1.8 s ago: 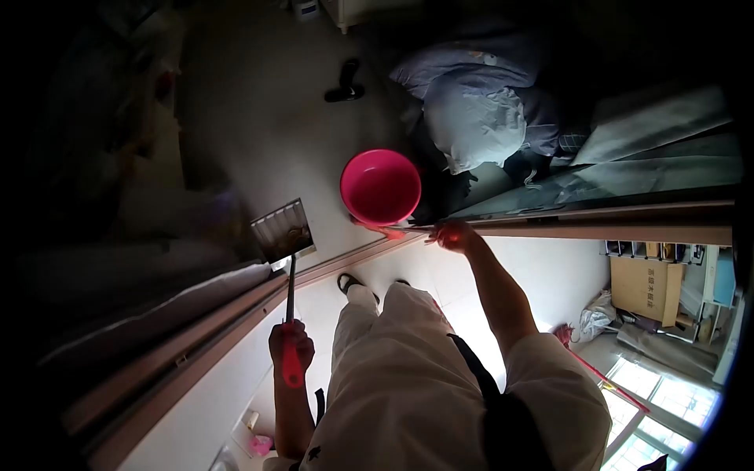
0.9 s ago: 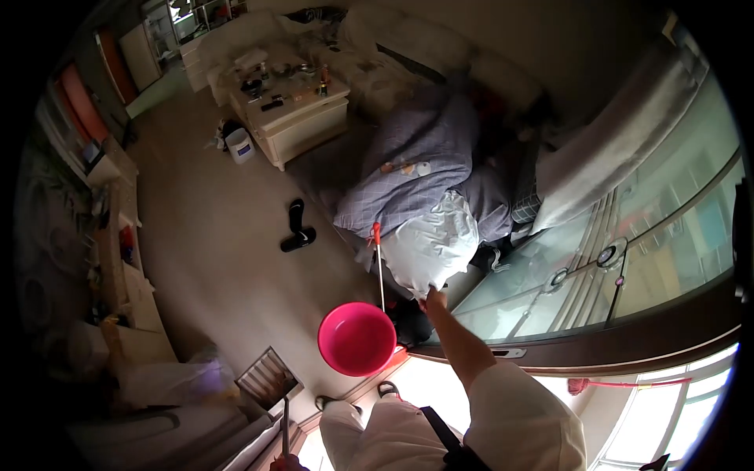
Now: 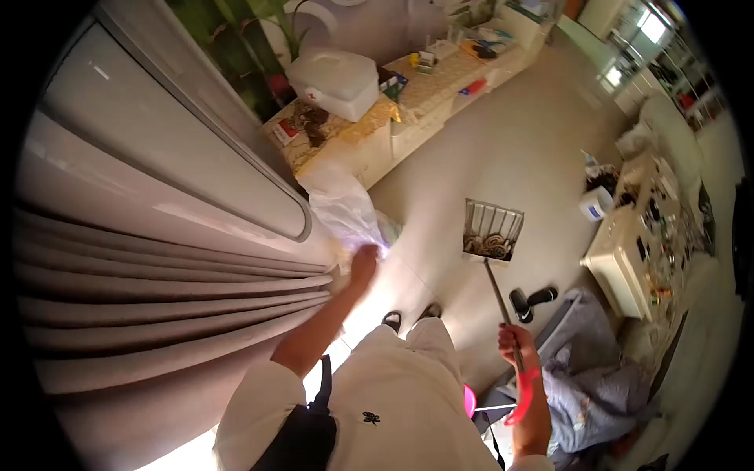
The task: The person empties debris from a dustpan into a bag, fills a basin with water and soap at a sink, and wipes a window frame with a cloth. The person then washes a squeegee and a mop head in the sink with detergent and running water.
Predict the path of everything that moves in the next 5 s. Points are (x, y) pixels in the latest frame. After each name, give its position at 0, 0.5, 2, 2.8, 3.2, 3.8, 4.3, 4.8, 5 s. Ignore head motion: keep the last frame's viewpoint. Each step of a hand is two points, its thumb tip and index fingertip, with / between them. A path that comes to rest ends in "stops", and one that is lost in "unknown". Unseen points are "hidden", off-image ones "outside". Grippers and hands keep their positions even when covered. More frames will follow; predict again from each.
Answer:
metal dustpan with long red-tipped handle: (491, 232) (452, 161) (352, 174) (346, 172) (347, 152) (324, 252) (322, 407) (331, 470) (347, 467)
translucent white plastic bag: (344, 210) (344, 204) (355, 213) (354, 208) (353, 206) (356, 174) (356, 174) hidden hidden
left hand: (374, 251)/(374, 246) (336, 170)/(328, 178) (287, 191)/(287, 184) (290, 196)/(291, 196) (294, 203)/(296, 202) (388, 311)/(390, 308) (380, 405)/(385, 390) outside outside
right hand: (506, 325)/(506, 327) (551, 238)/(544, 236) (439, 209)/(441, 197) (428, 224)/(430, 212) (450, 205)/(447, 198) (562, 230)/(547, 236) (373, 405)/(375, 408) outside outside

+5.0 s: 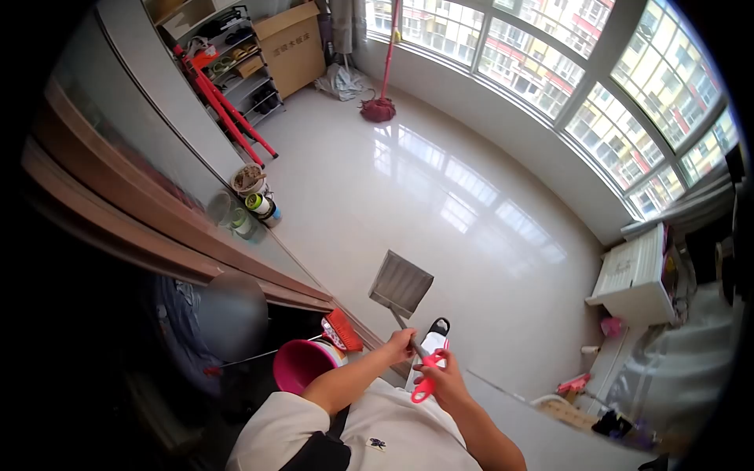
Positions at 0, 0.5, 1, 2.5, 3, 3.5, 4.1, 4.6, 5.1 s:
metal dustpan with long red-tipped handle: (401, 285) (368, 283) (361, 279) (364, 280) (364, 280) (364, 280) (364, 280) (364, 280) hidden
pink plastic basin: (305, 367) (305, 367) (305, 367) (305, 367) (304, 376) (289, 384) (392, 283) (560, 195) (630, 216)
left hand: (415, 332)/(414, 337) (382, 282)/(383, 284) (369, 270)/(369, 272) outside (312, 406)/(312, 410) (297, 415)/(296, 419) (369, 342)/(363, 332) (540, 187)/(541, 188) (625, 193)/(624, 195)
right hand: (424, 369)/(435, 351) (443, 279)/(445, 276) (477, 258)/(484, 256) (379, 346)/(376, 339) (322, 358)/(326, 351) (304, 364)/(305, 360) (455, 256)/(448, 249) (600, 212)/(595, 219) (666, 225)/(668, 232)

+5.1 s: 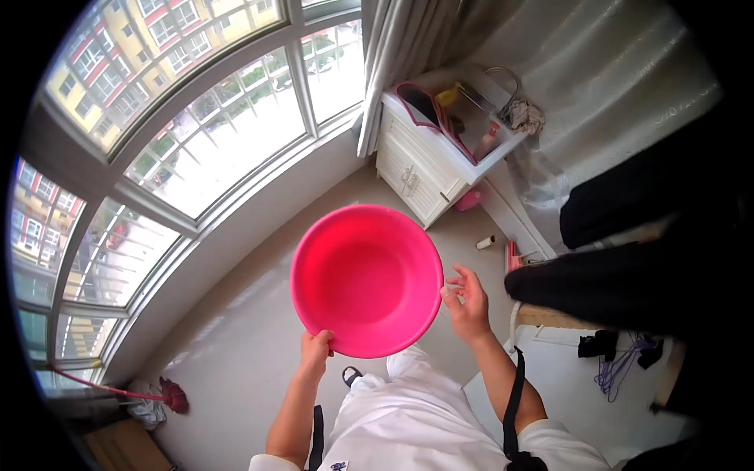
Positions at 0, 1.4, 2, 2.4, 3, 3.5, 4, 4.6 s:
pink plastic basin: (366, 280) (482, 64) (487, 61) (486, 55) (477, 71) (471, 74) (475, 86) (496, 79)
left hand: (330, 332)/(332, 330) (446, 90)/(444, 96) (447, 86)/(444, 90) (446, 85)/(443, 89) (443, 104)/(443, 107) (439, 111)/(438, 114) (439, 113)/(438, 115) (438, 105)/(437, 105)
right hand: (443, 289)/(456, 266) (503, 99)/(507, 104) (489, 98)/(501, 100) (487, 94)/(497, 98) (505, 85)/(503, 86) (497, 92)/(501, 96) (478, 129)/(473, 139) (563, 28)/(545, 27)

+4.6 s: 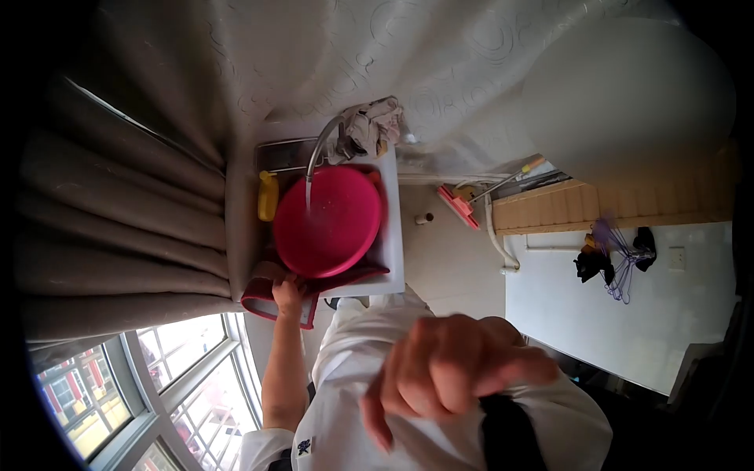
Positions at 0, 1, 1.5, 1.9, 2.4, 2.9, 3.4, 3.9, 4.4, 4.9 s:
pink plastic basin: (328, 221) (327, 221) (324, 224) (309, 225) (311, 224) (318, 221) (319, 221) (318, 221) (316, 222) (312, 224)
soap bottle with orange pump: (375, 179) (375, 179) (366, 171) (370, 155) (348, 147) (351, 142) (345, 147) (332, 162) (338, 155) (332, 166)
left hand: (293, 274)/(290, 270) (296, 271)/(296, 269) (301, 271)/(298, 265) (293, 277)/(287, 271) (300, 275)/(296, 267) stops
right hand: (545, 365)/(471, 409) (575, 268)/(508, 339) (378, 181)/(370, 167) (391, 150)/(385, 139) (370, 130)/(359, 125) (369, 115)/(362, 112) (362, 138)/(346, 130) (336, 161)/(332, 157) (350, 150)/(346, 150) (340, 167)/(340, 163)

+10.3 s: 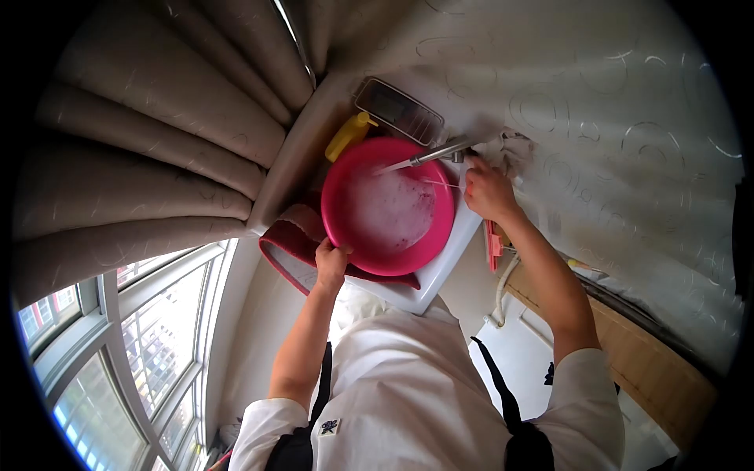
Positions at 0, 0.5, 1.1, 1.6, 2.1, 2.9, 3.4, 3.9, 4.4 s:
pink plastic basin: (388, 206) (390, 207) (375, 210) (365, 205) (367, 205) (380, 212) (367, 206) stops
soap bottle with orange pump: (465, 180) (466, 181) (481, 205) (448, 202) hidden hidden hidden hidden hidden
left hand: (349, 248)/(348, 240) (351, 246)/(349, 237) (325, 262)/(325, 248) (320, 264)/(318, 251) (320, 261)/(319, 249) (339, 268)/(339, 253) stops
right hand: (471, 192)/(475, 186) (468, 187)/(471, 182) (491, 208)/(494, 204) (448, 202)/(450, 198) (410, 251)/(405, 242) (431, 257)/(437, 242) (360, 218)/(363, 205) (366, 222)/(366, 218) (398, 147)/(397, 151)

